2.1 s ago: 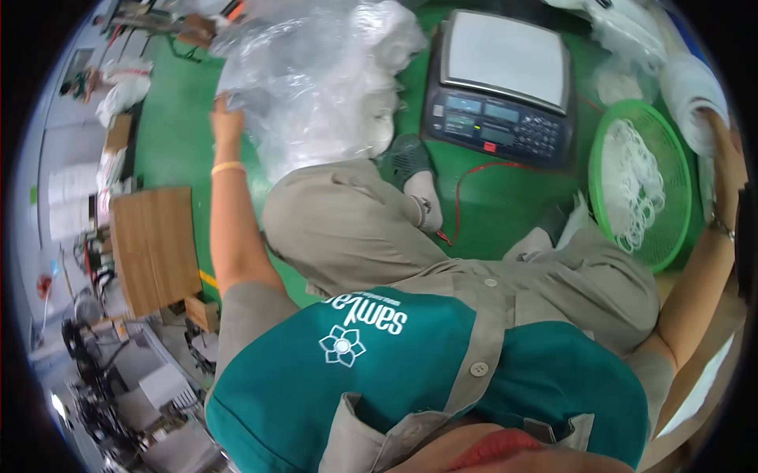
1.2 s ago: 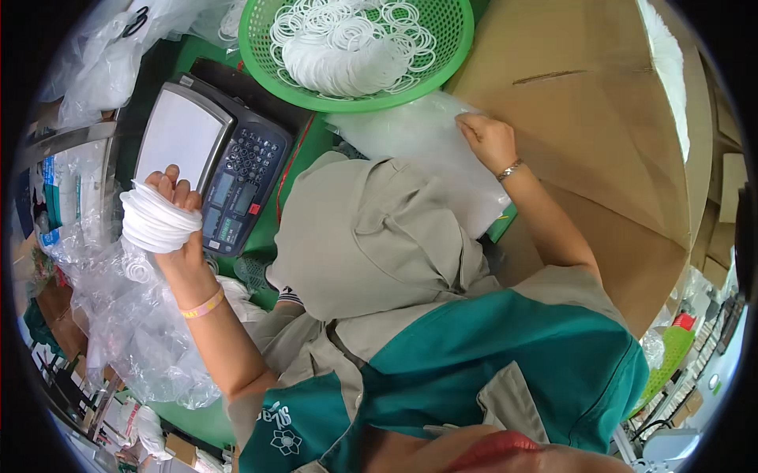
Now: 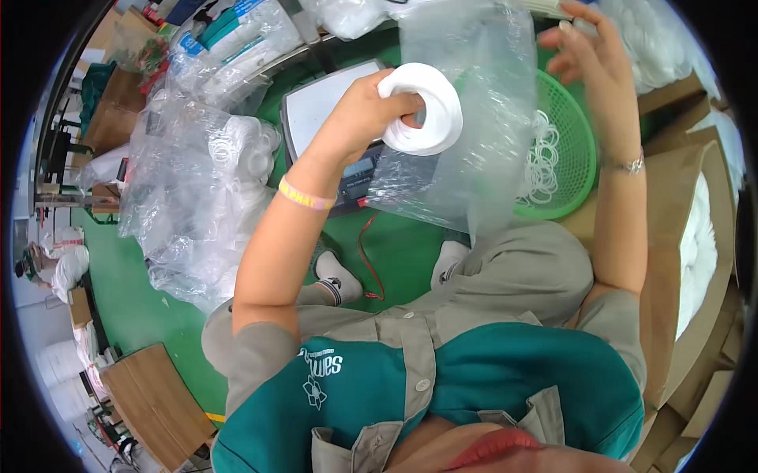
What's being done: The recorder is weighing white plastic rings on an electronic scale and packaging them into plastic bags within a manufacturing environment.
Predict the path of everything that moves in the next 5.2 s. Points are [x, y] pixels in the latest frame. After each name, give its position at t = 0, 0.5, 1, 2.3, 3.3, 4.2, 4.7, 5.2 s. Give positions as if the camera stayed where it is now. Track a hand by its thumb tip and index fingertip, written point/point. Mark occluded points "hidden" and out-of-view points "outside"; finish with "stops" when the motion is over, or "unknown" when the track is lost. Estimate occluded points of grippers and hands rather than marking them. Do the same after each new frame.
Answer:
thick stack of white rings: [420, 109] [470, 90] [471, 108] [409, 191] [408, 197] hidden hidden hidden
clear plastic bag: [462, 124] [396, 153] [375, 162] [377, 188] [377, 195] [418, 172] [328, 96] [328, 91]
large bunch of white rings: [493, 151] [493, 151] hidden [484, 152] [521, 148] [414, 178] hidden hidden
left hand: [422, 100]/[425, 94] [386, 118]/[394, 114] [389, 115]/[373, 121] [328, 179]/[347, 163] [345, 170]/[371, 138] [437, 127]/[413, 41] [187, 30]/outside outside
right hand: [566, 27]/[553, 14] [475, 95]/[457, 83] [480, 110]/[462, 99] [515, 179]/[477, 142] [524, 142]/[542, 135] [408, 149]/[408, 130] [296, 2]/outside outside

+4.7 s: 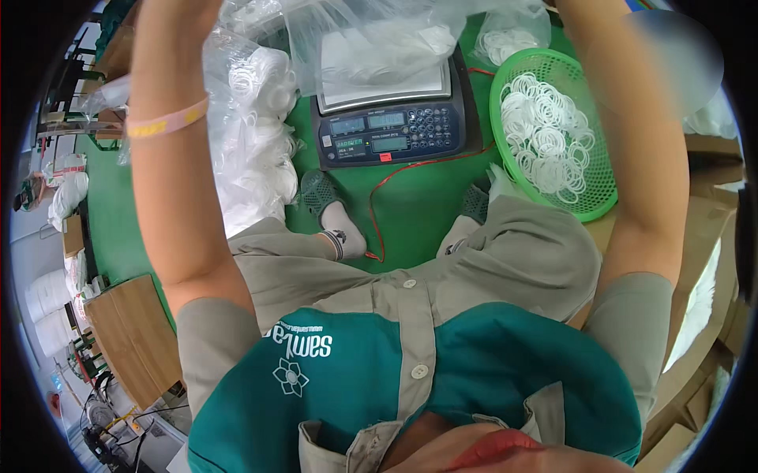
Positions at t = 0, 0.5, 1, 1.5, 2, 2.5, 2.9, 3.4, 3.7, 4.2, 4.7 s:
clear plastic bag: [373, 41] [375, 31] [406, 33] [391, 28] [387, 45] [382, 53] [385, 41] [378, 38] [383, 40] stops
small bunch of white rings: hidden hidden [514, 119] [544, 130] [589, 112] [580, 119] [602, 85] hidden hidden hidden hidden
right hand: outside outside [519, 134]/[528, 102] [550, 130]/[557, 121] [595, 112]/[596, 106] [585, 115]/[584, 112] [612, 84]/[609, 76] outside [387, 7]/[386, 2] [390, 3]/[385, 1] [536, 21]/[526, 13]

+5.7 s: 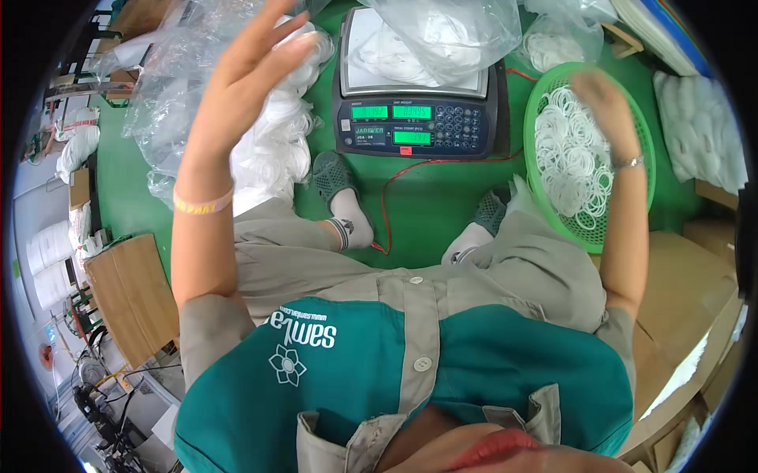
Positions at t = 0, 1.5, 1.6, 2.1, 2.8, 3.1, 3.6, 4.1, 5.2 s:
a few white rings: hidden [499, 46] [499, 46] [367, 97] [431, 140] [450, 118] [428, 120] [446, 86] hidden
left hand: [314, 28]/outside outside outside [275, 66]/outside [438, 128]/[451, 108] [449, 107]/[450, 90] [429, 110]/[439, 105] [443, 44]/[460, 7] [465, 59]/[473, 34]

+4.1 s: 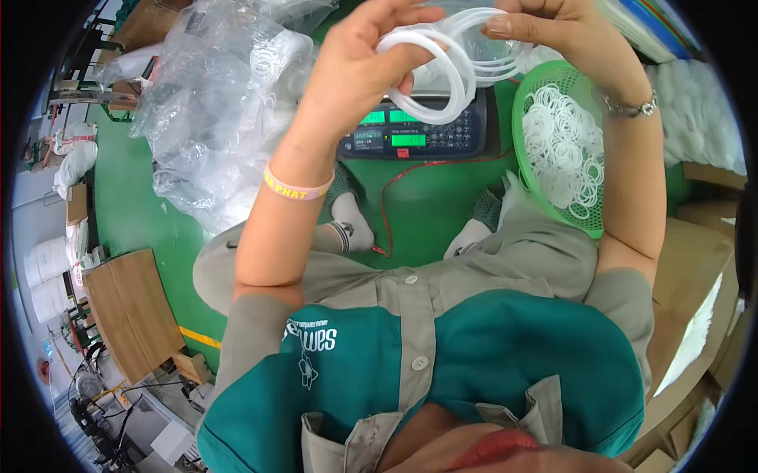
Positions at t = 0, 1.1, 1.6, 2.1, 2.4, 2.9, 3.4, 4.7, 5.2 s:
clear plastic bag: [462, 53] [462, 53] [262, 132] [115, 274] [202, 166] [188, 146] [274, 142] stops
a few white rings: [436, 71] hidden hidden [670, 90] [650, 139] [573, 197] hidden hidden hidden
clear plastic bag partly filled with rings: [546, 53] [546, 53] [546, 53] [546, 53] [546, 53] [546, 53] [546, 53] [565, 35] [524, 20]
loose handful of white rings: hidden hidden hidden hidden hidden hidden [551, 152] [535, 124] [639, 80]
left hand: [431, 35]/[443, 8] [449, 52]/[455, 31] unknown

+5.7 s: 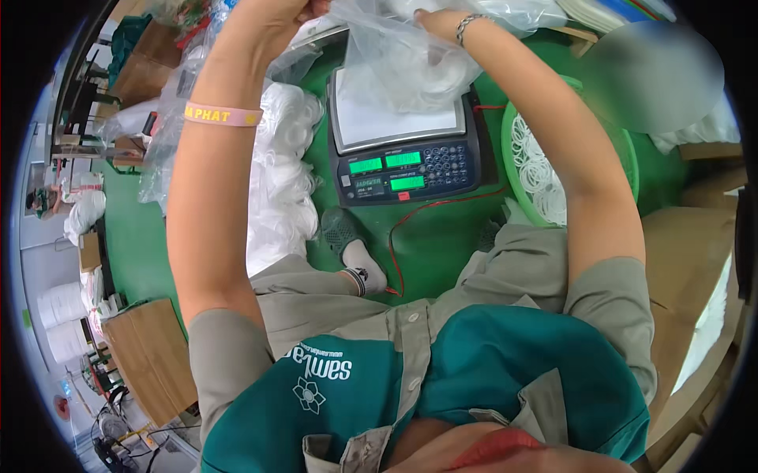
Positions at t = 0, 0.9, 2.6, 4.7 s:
clear plastic bag partly filled with rings: [409, 61] [386, 81] stops
left hand: outside [313, 3]/outside [284, 56]/[296, 16] [276, 64]/[271, 34]
right hand: [415, 47]/[415, 30] [513, 7]/[504, 10] [362, 64]/[359, 57] [372, 55]/[367, 48]

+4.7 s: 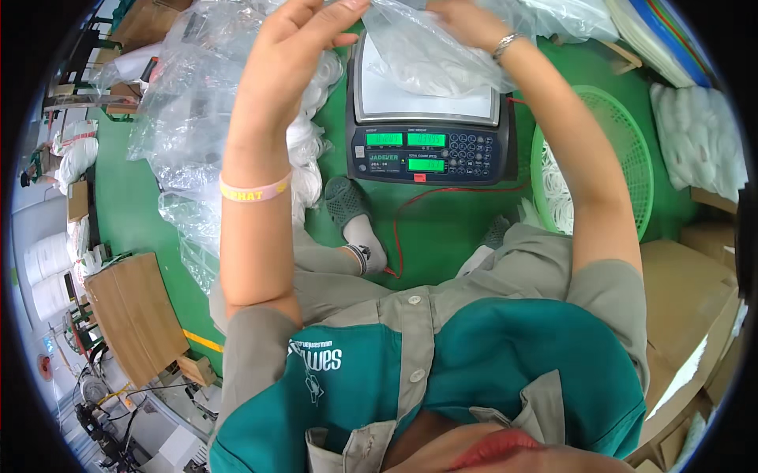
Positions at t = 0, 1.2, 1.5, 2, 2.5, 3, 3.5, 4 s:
clear plastic bag partly filled with rings: [432, 57] [482, 116] [482, 116] [482, 116] [482, 116] [482, 116] [482, 116] [434, 60]
a few white rings: hidden [568, 101] [567, 101] [485, 73] [402, 60] [332, 60] [500, 107] hidden
left hand: [329, 13]/outside [516, 8]/outside [498, 7]/outside outside outside outside [486, 71]/[491, 17] [329, 25]/[347, 15]
right hand: [421, 25]/[416, 16] outside [524, 15]/outside [523, 8]/[481, 23] [537, 6]/[519, 24] outside [504, 112]/[491, 66] [556, 93]/[525, 43]

